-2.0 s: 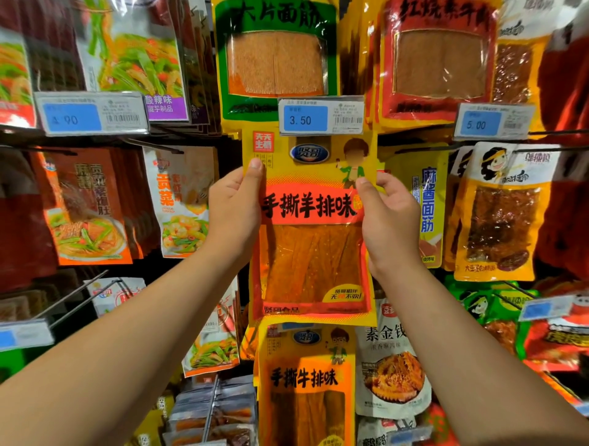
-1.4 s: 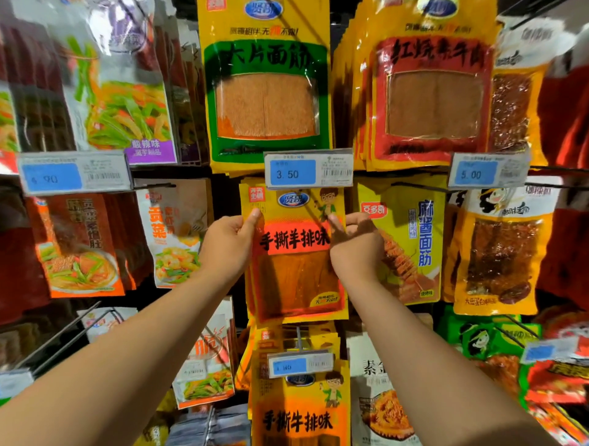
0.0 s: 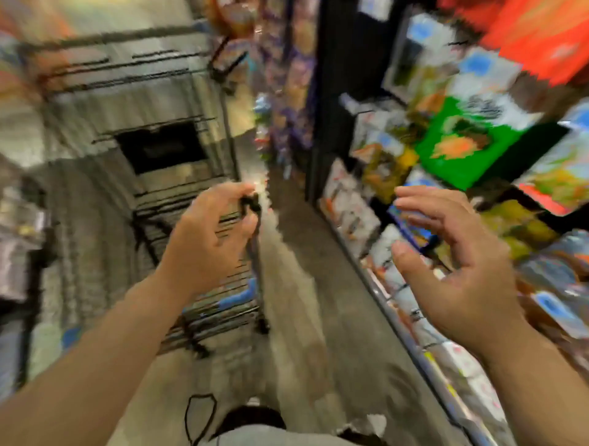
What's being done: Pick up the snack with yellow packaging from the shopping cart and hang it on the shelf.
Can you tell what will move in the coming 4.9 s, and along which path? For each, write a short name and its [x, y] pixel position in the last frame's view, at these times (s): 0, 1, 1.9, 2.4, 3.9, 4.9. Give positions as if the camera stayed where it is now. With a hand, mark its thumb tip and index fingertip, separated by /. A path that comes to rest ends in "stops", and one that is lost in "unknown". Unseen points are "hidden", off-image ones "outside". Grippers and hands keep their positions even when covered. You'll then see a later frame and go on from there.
left hand: [235, 219]/[237, 196] [378, 60]/outside unknown

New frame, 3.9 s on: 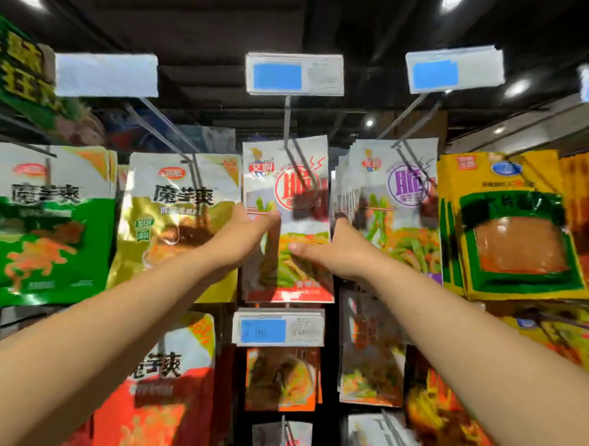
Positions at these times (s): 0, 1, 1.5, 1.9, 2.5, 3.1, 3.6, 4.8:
large red and white konjac snack pouch: [156, 391] [156, 391] [156, 391] [156, 391] [156, 391] [160, 383] [161, 388] [172, 381]
left hand: [281, 213]/[270, 207] [172, 225]/[174, 197] [149, 298]/[168, 205] [156, 292]/[172, 206] outside/[5, 312] [123, 424]/[123, 388] [123, 428]/[122, 397] [17, 355]/[15, 370]
right hand: [290, 246]/[314, 228] [258, 228]/[265, 195] [171, 269]/[209, 210] [187, 280]/[214, 216] [139, 345]/[121, 334] [176, 428]/[190, 402] [180, 421]/[191, 398] [86, 364]/[95, 369]

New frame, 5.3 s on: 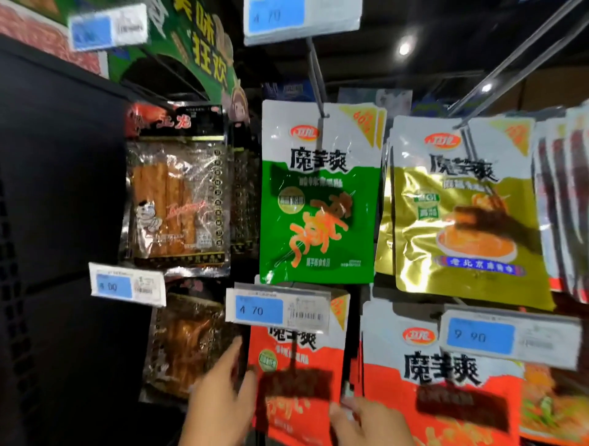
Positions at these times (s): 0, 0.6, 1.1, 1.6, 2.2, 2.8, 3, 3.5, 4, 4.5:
green and white konjac snack pouch: [319, 193] [319, 193] [326, 202] [330, 202] [323, 203] [323, 203] hidden hidden hidden hidden
left hand: [254, 372]/[256, 340] [289, 186]/[282, 155] [288, 207]/[288, 174] [282, 205]/[283, 176] [273, 187]/[273, 182] outside outside outside unknown
right hand: [326, 399]/[319, 407] [341, 202]/[370, 152] [347, 214]/[361, 175] [344, 220]/[361, 180] [366, 209]/[385, 163] outside outside unknown

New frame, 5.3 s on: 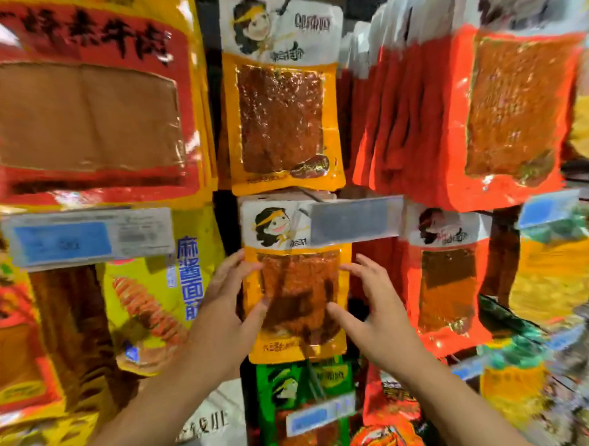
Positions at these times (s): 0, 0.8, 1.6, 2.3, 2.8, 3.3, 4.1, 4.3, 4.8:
left hand: [267, 298]/[261, 267] [276, 289]/[270, 252] [535, 149]/[525, 95] [474, 135]/[467, 61] outside outside [449, 431]/[424, 393] outside/[409, 428] outside
right hand: [328, 307]/[338, 269] [328, 283]/[333, 244] [561, 123]/outside [520, 131]/[551, 65] outside outside [569, 415]/[546, 380] [563, 445]/[527, 393] outside

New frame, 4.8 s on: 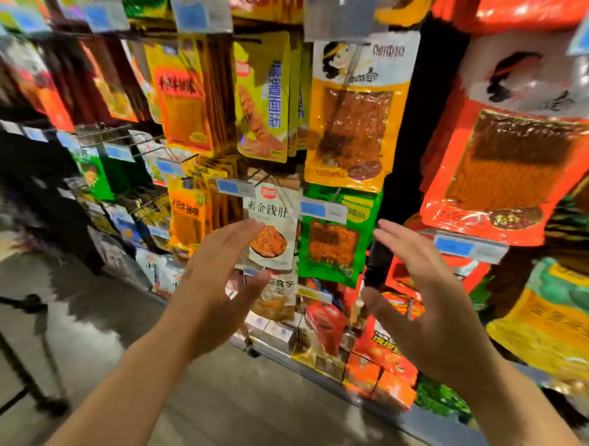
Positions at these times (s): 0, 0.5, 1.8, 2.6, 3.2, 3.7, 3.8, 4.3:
left hand: [265, 268]/[262, 220] outside [179, 215]/[183, 201] [173, 206]/[183, 191] [172, 184]/[199, 194] [162, 185]/[192, 193] [162, 186]/[188, 192] [171, 201]/[189, 202]
right hand: [362, 285]/[372, 230] [90, 314]/[116, 233] [202, 215]/[208, 200] [191, 212]/[211, 205] [187, 202]/[219, 198] [189, 199]/[210, 198] [187, 202]/[208, 200] [183, 210]/[204, 212]

